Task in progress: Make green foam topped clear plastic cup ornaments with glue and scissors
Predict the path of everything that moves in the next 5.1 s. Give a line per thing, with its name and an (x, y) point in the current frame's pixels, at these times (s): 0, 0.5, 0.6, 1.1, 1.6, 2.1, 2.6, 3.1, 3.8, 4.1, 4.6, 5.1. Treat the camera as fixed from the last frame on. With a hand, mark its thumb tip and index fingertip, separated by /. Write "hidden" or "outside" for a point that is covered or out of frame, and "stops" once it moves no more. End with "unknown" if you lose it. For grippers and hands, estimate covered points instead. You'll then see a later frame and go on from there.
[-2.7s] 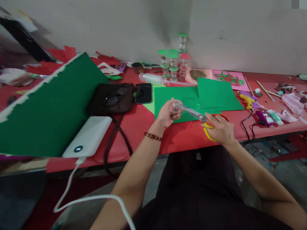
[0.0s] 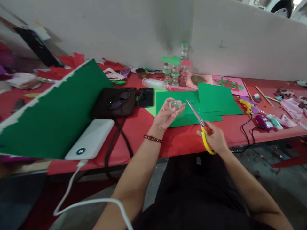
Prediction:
small clear plastic cup piece: (175, 105) (177, 107) (177, 107) (178, 108) (180, 110) (178, 110) (177, 111) (176, 110) (175, 109) (176, 110) (178, 112) (178, 112)
left hand: (179, 107)/(173, 101) (184, 112)/(178, 103) (184, 111)/(179, 103) (179, 107)/(179, 105) (187, 114)/(183, 104) (184, 112)/(182, 107) (183, 112)/(181, 107) (182, 110)/(180, 106) (175, 111)/(177, 105) (178, 113)/(179, 107) (183, 116)/(183, 111) (183, 117)/(184, 112)
right hand: (197, 130)/(200, 124) (198, 135)/(203, 128) (199, 135)/(204, 128) (199, 137)/(203, 130) (205, 135)/(207, 126) (205, 136)/(206, 126) (205, 136)/(205, 126) (204, 137)/(204, 126) (200, 136)/(200, 125) (202, 134)/(202, 123) (205, 131)/(204, 121) (207, 128)/(206, 120)

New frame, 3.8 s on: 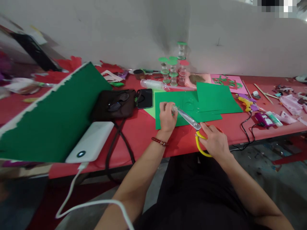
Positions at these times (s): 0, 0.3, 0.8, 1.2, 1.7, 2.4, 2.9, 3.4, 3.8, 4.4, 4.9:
scissors with yellow and red handles: (198, 127) (199, 125) (202, 123) (203, 122) (206, 121) (208, 126) (207, 129) (213, 124) (206, 128) (209, 125) (208, 125)
small clear plastic cup piece: (174, 109) (174, 110) (177, 112) (177, 111) (178, 112) (180, 108) (182, 111) (179, 110) (182, 110) stops
left hand: (174, 111)/(175, 105) (177, 113)/(178, 107) (182, 115)/(182, 111) (182, 116)/(183, 112) (184, 115)/(180, 109) (185, 111)/(183, 103) (182, 107)/(184, 105) (187, 114)/(180, 106) (188, 117)/(186, 106) (186, 118)/(188, 108) (184, 120)/(185, 109)
right hand: (200, 135)/(199, 124) (201, 133)/(201, 122) (205, 130)/(203, 120) (206, 127)/(205, 118) (207, 126)/(207, 117) (204, 132)/(203, 130) (201, 137)/(203, 131) (208, 130)/(207, 127) (207, 136)/(209, 124) (212, 132)/(211, 120) (210, 131)/(210, 121)

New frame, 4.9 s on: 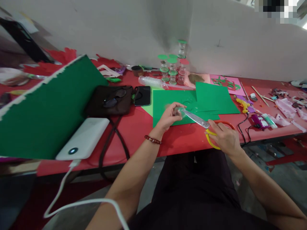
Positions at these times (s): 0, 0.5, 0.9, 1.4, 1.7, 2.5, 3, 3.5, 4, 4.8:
left hand: (182, 119)/(183, 108) (177, 118)/(181, 109) (175, 118)/(180, 110) (174, 118)/(180, 111) (175, 117)/(180, 111) (175, 117)/(182, 113) (175, 118)/(184, 116) (173, 114)/(183, 112) (173, 113)/(182, 107) (173, 113)/(181, 107)

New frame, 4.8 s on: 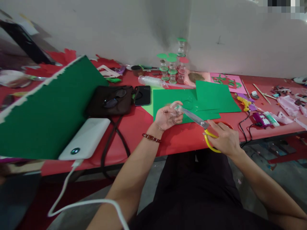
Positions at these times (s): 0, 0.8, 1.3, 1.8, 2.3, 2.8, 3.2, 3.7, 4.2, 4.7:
scissors with yellow and red handles: (205, 125) (204, 125) (221, 115) (212, 118) (211, 116) stops
small clear plastic cup piece: (177, 110) (177, 113) (174, 109) (166, 109) (170, 108) (174, 113) (173, 112) (172, 111) (161, 100) (166, 107)
left hand: (173, 112)/(181, 106) (174, 114)/(182, 109) (170, 109)/(181, 100) (166, 103)/(168, 103) (168, 99)/(176, 95) (173, 101)/(182, 96) (173, 101)/(183, 97) (173, 100)/(181, 95) (168, 100)/(161, 98) (171, 108)/(167, 102)
right hand: (207, 131)/(208, 120) (205, 131)/(206, 122) (220, 121)/(223, 114) (213, 124)/(214, 117) (211, 117)/(211, 111) (173, 109)/(170, 104) (175, 110)/(171, 104) (175, 112)/(169, 104) (177, 92)/(176, 94) (162, 85)/(166, 83)

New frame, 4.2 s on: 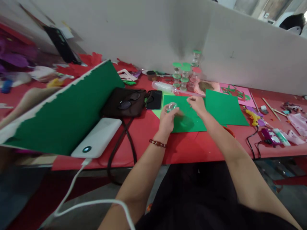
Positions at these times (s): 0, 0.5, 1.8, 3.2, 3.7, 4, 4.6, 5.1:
scissors with yellow and red handles: (229, 132) (229, 132) (229, 132) (229, 132) (229, 132) (229, 132) (220, 127) (206, 129)
small clear plastic cup piece: (172, 107) (174, 113) hidden (180, 117) (180, 117) (180, 117) (180, 117) hidden
small clear plastic cup piece: (176, 91) (176, 91) (197, 119) (172, 108) (176, 110) (170, 109) (172, 109) (176, 112)
left hand: (178, 109)/(172, 106) (180, 116)/(176, 110) (194, 119)/(196, 114) (165, 100)/(174, 104) (170, 101)/(176, 105) (164, 103)/(172, 105) (165, 102)/(173, 105) (169, 103)/(177, 107)
right hand: (187, 100)/(185, 102) (173, 92)/(176, 91) (197, 121)/(195, 123) unknown

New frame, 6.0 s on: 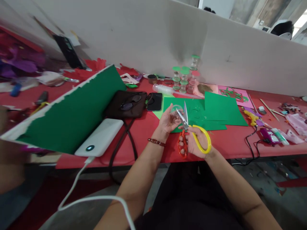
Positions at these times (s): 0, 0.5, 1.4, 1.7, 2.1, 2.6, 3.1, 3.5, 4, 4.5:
scissors with yellow and red handles: (187, 128) (186, 125) (185, 128) (185, 127) (184, 128) (184, 128) (184, 128) (184, 128) (188, 127) (224, 133)
small clear plastic cup piece: (177, 112) (176, 111) (177, 113) (177, 113) (176, 112) (176, 113) (176, 112) (177, 112) (178, 111) (191, 116)
left hand: (172, 103)/(180, 110) (171, 103)/(180, 111) (173, 104)/(179, 113) (173, 104)/(178, 113) (173, 104)/(179, 112) (174, 103)/(179, 113) (173, 103)/(178, 112) (173, 104)/(179, 112) (175, 103)/(181, 109) (194, 120)/(191, 111)
right hand: (186, 128)/(181, 128) (187, 122)/(181, 127) (185, 125)/(181, 131) (184, 124)/(181, 132) (183, 125)/(181, 133) (183, 127)/(181, 134) (183, 126)/(181, 133) (184, 126)/(181, 133) (188, 128)/(183, 130) (222, 137)/(216, 133)

